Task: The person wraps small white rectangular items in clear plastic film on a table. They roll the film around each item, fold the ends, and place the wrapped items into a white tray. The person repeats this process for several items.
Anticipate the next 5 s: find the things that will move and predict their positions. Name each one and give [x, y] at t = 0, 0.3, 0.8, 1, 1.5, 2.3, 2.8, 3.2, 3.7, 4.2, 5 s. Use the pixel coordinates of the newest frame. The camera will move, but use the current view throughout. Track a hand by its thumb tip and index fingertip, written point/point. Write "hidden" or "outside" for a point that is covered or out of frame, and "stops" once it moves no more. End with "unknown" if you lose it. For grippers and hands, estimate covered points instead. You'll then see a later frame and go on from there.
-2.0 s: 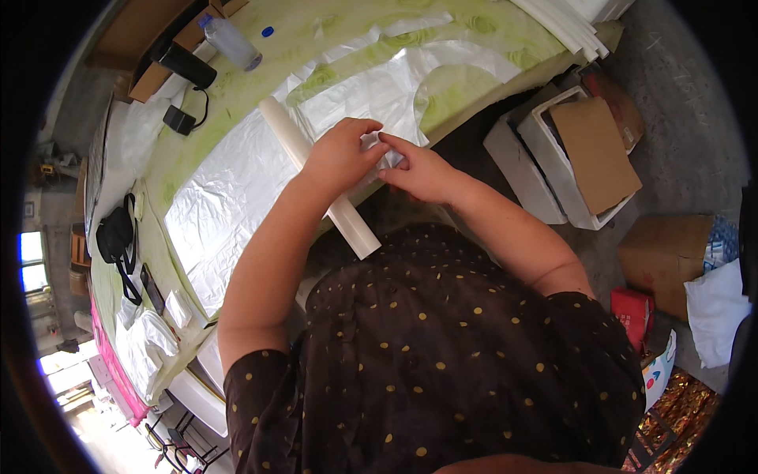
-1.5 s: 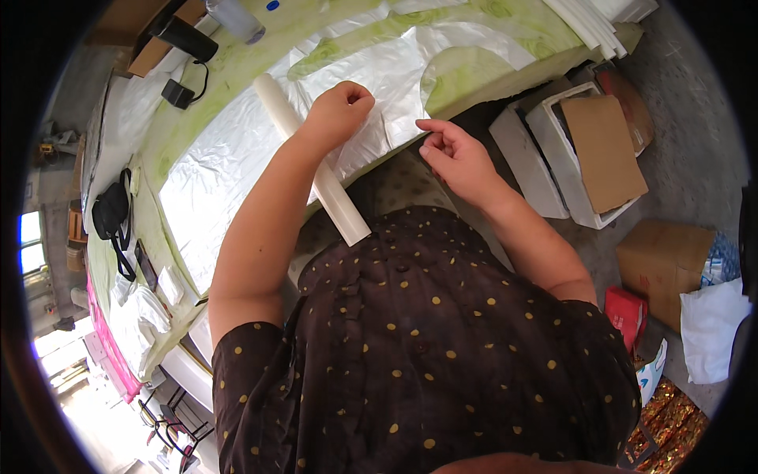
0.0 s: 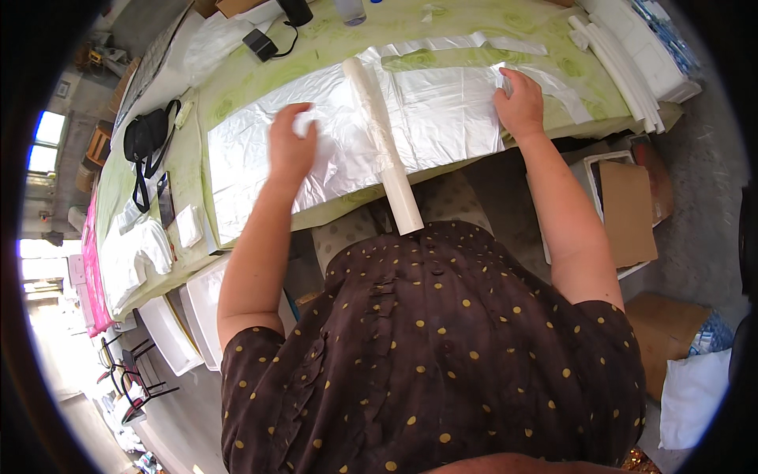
white rolling tube: [383, 142] [383, 142] [373, 150] [352, 155] [346, 160] [348, 158] [348, 155] [343, 159] [344, 159] [335, 161] [263, 185]
thin white plastic sheet: [326, 148] [326, 148] [295, 151] [286, 154] [277, 155] [276, 160] [272, 162] [268, 162] [271, 160] [260, 165] [239, 179]
left hand: [313, 124]/[307, 106] [365, 156]/[358, 132] [367, 138]/[367, 125] [360, 153]/[355, 134] [351, 162]/[349, 144] [349, 158]/[347, 140] [342, 154]/[335, 135] [342, 152]/[340, 131] [350, 169]/[345, 148] [350, 174]/[349, 138] [248, 213]/[235, 198]
right hand: [502, 89]/[502, 71] [449, 132]/[442, 111] [393, 154]/[383, 141] [378, 123]/[366, 106] [467, 38]/[481, 27] [408, 82]/[405, 59] [369, 110]/[360, 81] [349, 163]/[339, 140] [399, 85]/[405, 59] [330, 184]/[318, 175] [412, 212]/[402, 209]

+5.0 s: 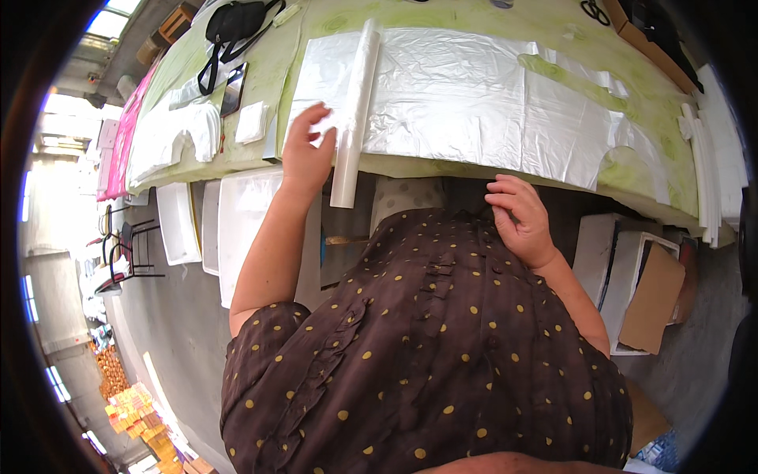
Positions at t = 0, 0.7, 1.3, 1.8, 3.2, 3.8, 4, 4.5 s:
white rolling tube: [355, 111] [336, 110] [296, 109] [424, 110] [468, 144] [539, 268] [550, 261] [500, 148]
thin white plastic sheet: [334, 95] [330, 82] [297, 89] [419, 89] [457, 125] [459, 128] [461, 121] [461, 162]
left hand: [329, 132]/[322, 111] [335, 119]/[331, 100] [304, 105]/[289, 77] [435, 100]/[404, 68] [409, 59]/[408, 64] [421, 60]/[413, 55] [437, 47]/[419, 23] [452, 172]/[480, 161]
right hand: [497, 206]/[491, 199] [493, 212]/[488, 204] [496, 208]/[492, 199] [433, 196]/[457, 129] [508, 238]/[509, 173] [559, 350]/[567, 309] [561, 346]/[572, 305] [567, 200]/[566, 161]

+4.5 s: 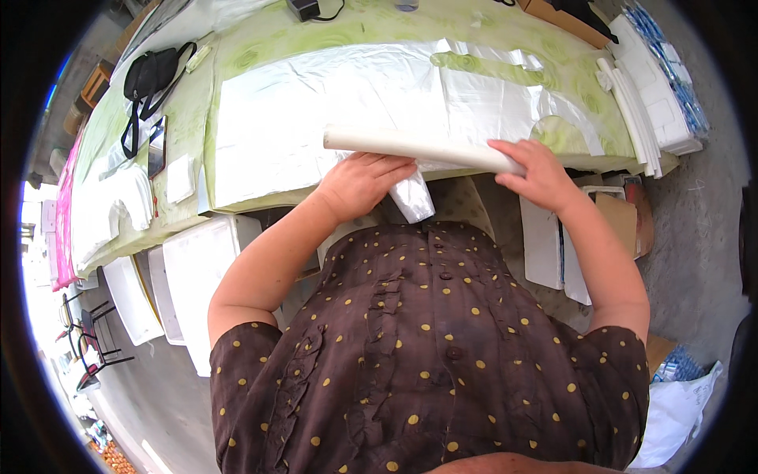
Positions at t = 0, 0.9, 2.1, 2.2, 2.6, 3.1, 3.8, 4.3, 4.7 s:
white rolling tube: [426, 148] [437, 71] [448, 80] stops
thin white plastic sheet: [391, 172] [391, 170] [398, 166] [398, 163] [396, 172] [376, 116] [382, 143] [385, 163] [377, 145]
left hand: [384, 183]/[410, 166] [375, 181]/[406, 154] [378, 182]/[391, 158] [382, 178]/[394, 159] [380, 171]/[391, 160] [370, 147]/[344, 113] [382, 185]/[377, 138] [363, 179]/[374, 160] [363, 163]/[357, 159]
right hand: [504, 180]/[495, 143] [473, 123]/[468, 95] [417, 203]/[413, 212] [415, 203]/[411, 212] [448, 188]/[439, 179] [389, 129]/[394, 133] [402, 162]/[400, 145] [421, 169]/[404, 152] [403, 153]/[407, 149]

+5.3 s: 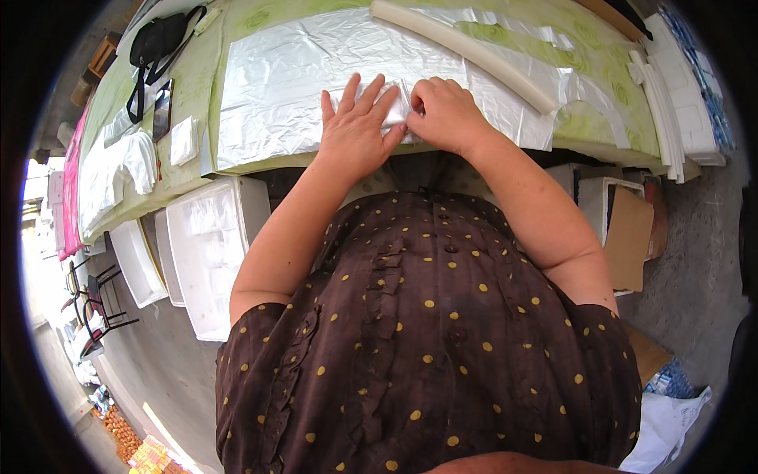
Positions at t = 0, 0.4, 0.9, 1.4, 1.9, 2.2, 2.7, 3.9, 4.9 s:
thin white plastic sheet: [393, 113] [390, 110] [394, 159] [382, 169] [363, 166] [304, 150] [187, 147] [189, 150] [187, 139]
left hand: [399, 125]/[394, 85] [389, 144]/[380, 114] [389, 154]/[395, 149] [366, 148]/[372, 150] [335, 148]/[343, 145] [292, 158]/[272, 133] [178, 151]/[168, 134] [208, 162]/[186, 140] [211, 149]/[177, 131]
right hand: [416, 114]/[416, 101] [411, 113]/[402, 81] [411, 151]/[406, 124] [392, 152]/[390, 129] [375, 145]/[372, 122] [333, 130]/[329, 110] [363, 132]/[358, 123] [390, 148]/[372, 138] [354, 125]/[345, 116]

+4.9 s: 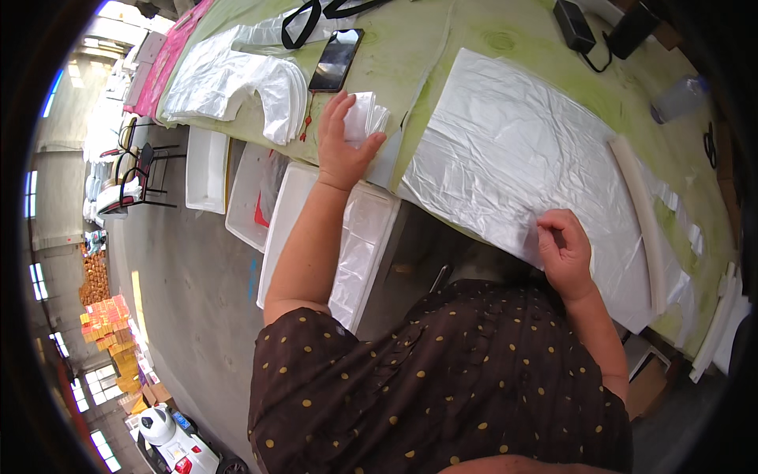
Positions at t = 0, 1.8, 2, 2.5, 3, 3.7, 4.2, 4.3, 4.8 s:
stack of folded white plastic squares: [365, 121] [360, 117] [358, 116] [356, 116] [346, 121] [341, 110] [350, 116] stops
left hand: [385, 143]/[355, 100] [386, 113]/[334, 67] [382, 110]/[334, 63] [383, 106]/[357, 91] [366, 121]/[322, 87] [336, 96]/[320, 87] [351, 119]/[341, 117] [358, 119]/[346, 116] [353, 113]/[332, 105]
right hand: [545, 235]/[545, 226] [572, 301]/[573, 295] [572, 302]/[574, 296] [573, 303]/[575, 296] [573, 307]/[575, 301] [569, 305]/[571, 299] [568, 303]/[569, 296] [567, 302]/[568, 296] [567, 298]/[569, 290]

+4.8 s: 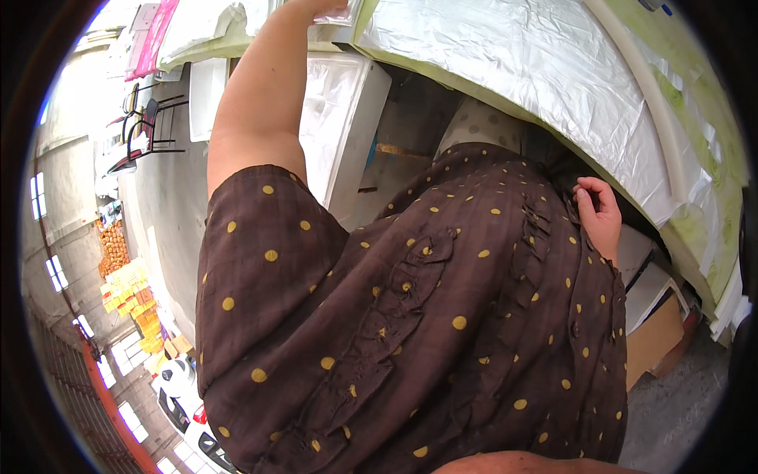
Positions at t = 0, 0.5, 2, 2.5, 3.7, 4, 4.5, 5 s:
stack of folded white plastic squares: [335, 11] [275, 67] hidden hidden hidden hidden hidden hidden
left hand: [333, 9]/[314, 7] [277, 70]/[266, 65] [308, 112]/[301, 109] [292, 120]/[288, 113] [287, 110]/[279, 104] [297, 13]/[277, 7] outside outside
right hand: [578, 191]/[579, 181] [580, 194]/[580, 182] [575, 194]/[575, 183] [576, 195]/[576, 185] [568, 199]/[568, 191] [566, 198]/[566, 191] [561, 195]/[562, 186] [557, 194]/[557, 184]

